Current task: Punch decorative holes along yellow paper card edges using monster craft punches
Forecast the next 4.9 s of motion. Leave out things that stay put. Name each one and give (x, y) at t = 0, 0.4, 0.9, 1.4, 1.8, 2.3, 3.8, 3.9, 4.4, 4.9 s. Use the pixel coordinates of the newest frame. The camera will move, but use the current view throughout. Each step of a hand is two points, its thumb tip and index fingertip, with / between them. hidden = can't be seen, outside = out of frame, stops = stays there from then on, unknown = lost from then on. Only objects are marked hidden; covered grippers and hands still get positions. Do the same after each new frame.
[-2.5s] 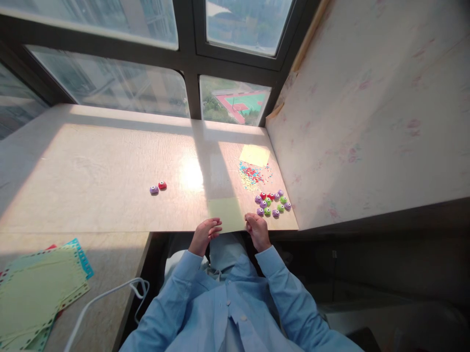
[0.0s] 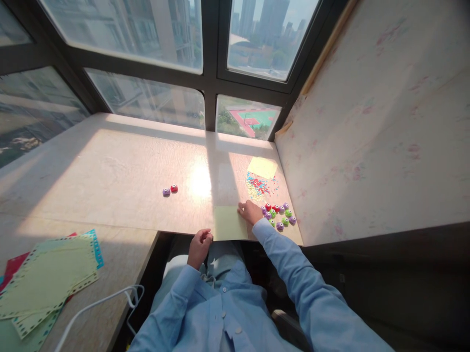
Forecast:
purple monster craft punch: (166, 193) (166, 193) (166, 193) (166, 193) (166, 193) (166, 193) (168, 196) (176, 201) (217, 218) (217, 220)
left hand: (214, 235)/(211, 232) (213, 234)/(212, 231) (212, 234)/(212, 231) (212, 234)/(211, 231) (210, 235)/(209, 232) (209, 234)/(209, 231) (172, 198)/(170, 194) (179, 203)/(177, 200) (218, 221)/(218, 215) (218, 224)/(218, 217)
right hand: (239, 210)/(239, 208) (249, 200)/(251, 203) (258, 198)/(258, 199) (262, 192)/(262, 192) (264, 191)/(262, 190) (266, 184)/(266, 185) (270, 227)/(267, 228) (265, 229)/(264, 229) (243, 241)/(248, 229) (253, 236)/(257, 234)

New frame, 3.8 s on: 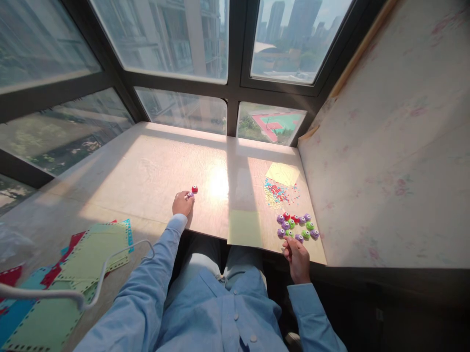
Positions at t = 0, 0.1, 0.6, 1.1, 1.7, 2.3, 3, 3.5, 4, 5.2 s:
purple monster craft punch: (189, 196) (196, 201) (232, 221) (232, 223) (229, 220) (230, 213) stops
left hand: (192, 198)/(191, 194) (198, 203)/(197, 199) (233, 224)/(233, 218) (233, 227)/(233, 220) (229, 222)/(229, 217) (228, 215)/(229, 210) stops
right hand: (287, 237)/(284, 237) (282, 238)/(280, 238) (257, 248)/(264, 236) (268, 244)/(272, 242) (258, 222)/(258, 224) (263, 222)/(261, 225) stops

